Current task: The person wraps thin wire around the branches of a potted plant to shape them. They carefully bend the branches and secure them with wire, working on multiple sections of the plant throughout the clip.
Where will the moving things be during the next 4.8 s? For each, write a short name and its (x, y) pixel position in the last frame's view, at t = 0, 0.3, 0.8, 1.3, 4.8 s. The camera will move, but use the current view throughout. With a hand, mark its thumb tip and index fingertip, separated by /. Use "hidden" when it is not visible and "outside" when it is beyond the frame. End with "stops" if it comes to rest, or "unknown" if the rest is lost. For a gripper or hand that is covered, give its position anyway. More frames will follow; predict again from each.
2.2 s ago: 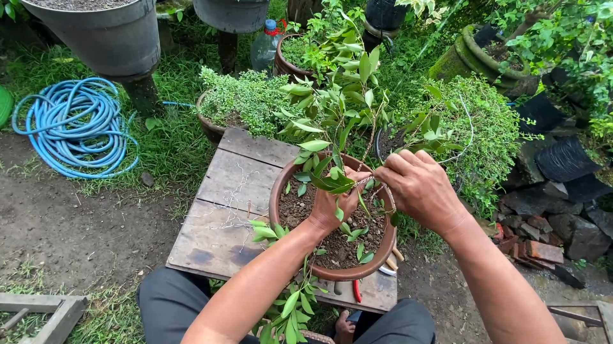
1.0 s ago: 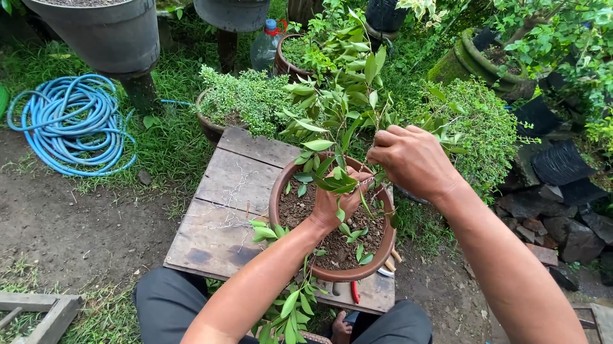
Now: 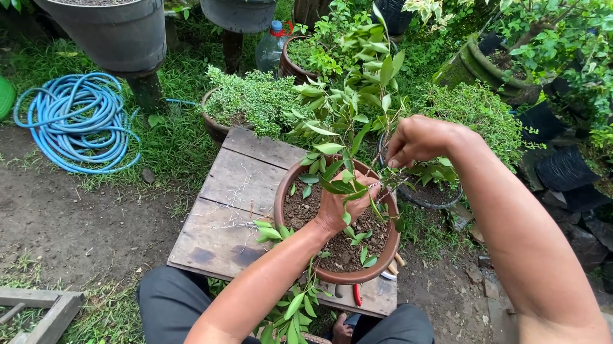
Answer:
leafy plant in a brown pot: (338, 196) (339, 195) (341, 195) (339, 195) (356, 201)
thin silver wire: (388, 153) (395, 172) (411, 178) (407, 159) (472, 180)
left hand: (377, 184)/(375, 186) (381, 183)/(375, 177) (372, 186)/(366, 184) (369, 182)/(371, 171) unknown
right hand: (393, 168)/(388, 169) (395, 176)/(391, 178) (425, 181)/(414, 188) (480, 157)/(480, 152) (407, 171)/(403, 171)

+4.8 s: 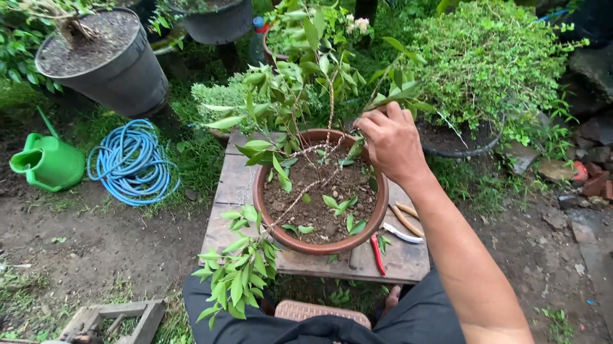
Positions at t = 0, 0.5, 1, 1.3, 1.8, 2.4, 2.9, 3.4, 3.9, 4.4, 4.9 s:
thin silver wire: (433, 117) (435, 116) (438, 114) (440, 112) (437, 112) (435, 121) (440, 123) (440, 128) (436, 116) (401, 107) (380, 91)
right hand: (364, 127)/(362, 128) (368, 127)/(364, 130) (368, 130)/(361, 128) (370, 127)/(361, 128) (368, 129)/(359, 126) (370, 129)/(372, 121) (363, 137)/(363, 133) (358, 137)/(361, 136) (356, 132)/(358, 137) (336, 119)/(340, 123) (342, 128)/(344, 129)

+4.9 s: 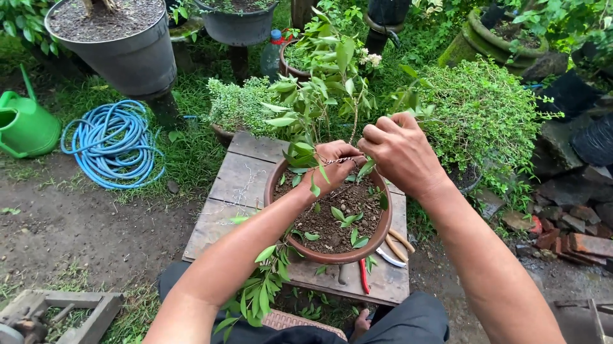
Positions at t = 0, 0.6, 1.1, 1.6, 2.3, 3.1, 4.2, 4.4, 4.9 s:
thin silver wire: (412, 122) (369, 129) (369, 93) (370, 90) (409, 83) (360, 82) (366, 143) stops
right hand: (367, 149)/(370, 150) (370, 137)/(368, 145) (368, 128)/(361, 138) (371, 124)/(364, 135) (373, 143)/(371, 141) (372, 117)/(368, 107) (371, 151)/(367, 132) (369, 152)/(363, 137) (363, 153)/(357, 141)

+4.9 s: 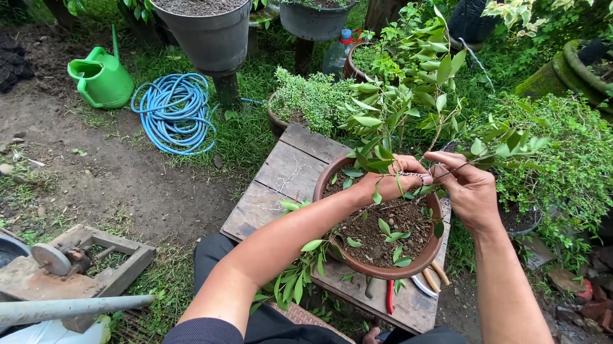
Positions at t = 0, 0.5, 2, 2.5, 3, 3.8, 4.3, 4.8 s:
thin silver wire: (440, 162) (442, 158) (460, 164) (486, 173) (495, 177) (556, 208) (557, 190) (453, 171)
left hand: (432, 180)/(431, 183) (429, 179)/(430, 180) (434, 177)/(438, 166) (435, 176)/(438, 168) stops
right hand: (433, 170)/(429, 156) (436, 164)/(433, 157) (447, 167)/(447, 163) (460, 174)/(459, 176) (463, 180)/(462, 181) (471, 196)/(473, 195) (470, 188)/(472, 189) (456, 176)/(455, 184)

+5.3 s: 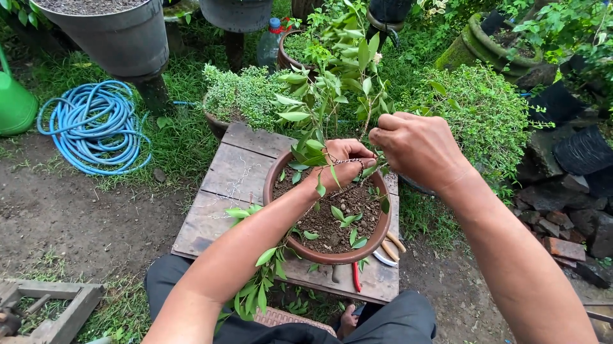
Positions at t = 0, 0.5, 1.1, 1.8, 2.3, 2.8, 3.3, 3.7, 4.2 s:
thin silver wire: (380, 148) (383, 138) (383, 138) (391, 159) (393, 165) (396, 165) (394, 180) (467, 169) (462, 145)
right hand: (381, 135)/(382, 144) (380, 128)/(381, 129) (380, 133)/(378, 133) (402, 161)/(393, 166) (393, 181)/(389, 176) (394, 180)/(393, 167) (400, 187)/(394, 182) (409, 173)/(401, 170) (408, 147)/(401, 148)

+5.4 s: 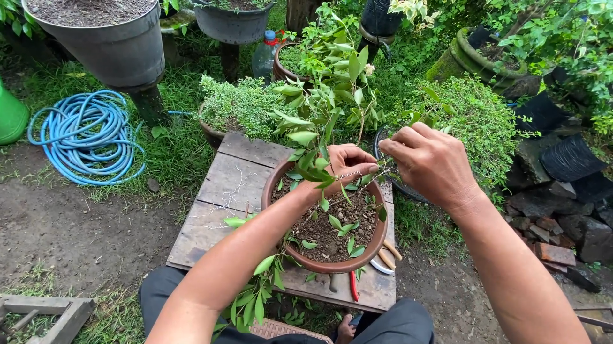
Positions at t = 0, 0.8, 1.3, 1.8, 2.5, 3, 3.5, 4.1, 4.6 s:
leafy plant in a brown pot: (326, 189) (325, 189) (323, 190) (324, 190) (331, 191) (349, 209) (338, 212) (328, 202) (329, 202)
thin silver wire: (385, 153) (382, 151) (388, 163) (395, 167) (392, 136) stops
left hand: (379, 169)/(377, 164) (377, 171)/(376, 167) (377, 172)/(375, 168) (375, 170)/(375, 163) (340, 193)/(345, 174) (311, 241)/(315, 227) (298, 251)/(300, 239) (273, 245)/(295, 238) (276, 245)/(281, 242)
right hand: (393, 149)/(388, 147) (388, 144)/(385, 152) (403, 160)/(393, 167) (425, 179)/(399, 173) (388, 239)/(395, 225) (379, 254)/(387, 244) (373, 253)/(394, 242) (364, 248)/(370, 245) (362, 260)/(367, 251)

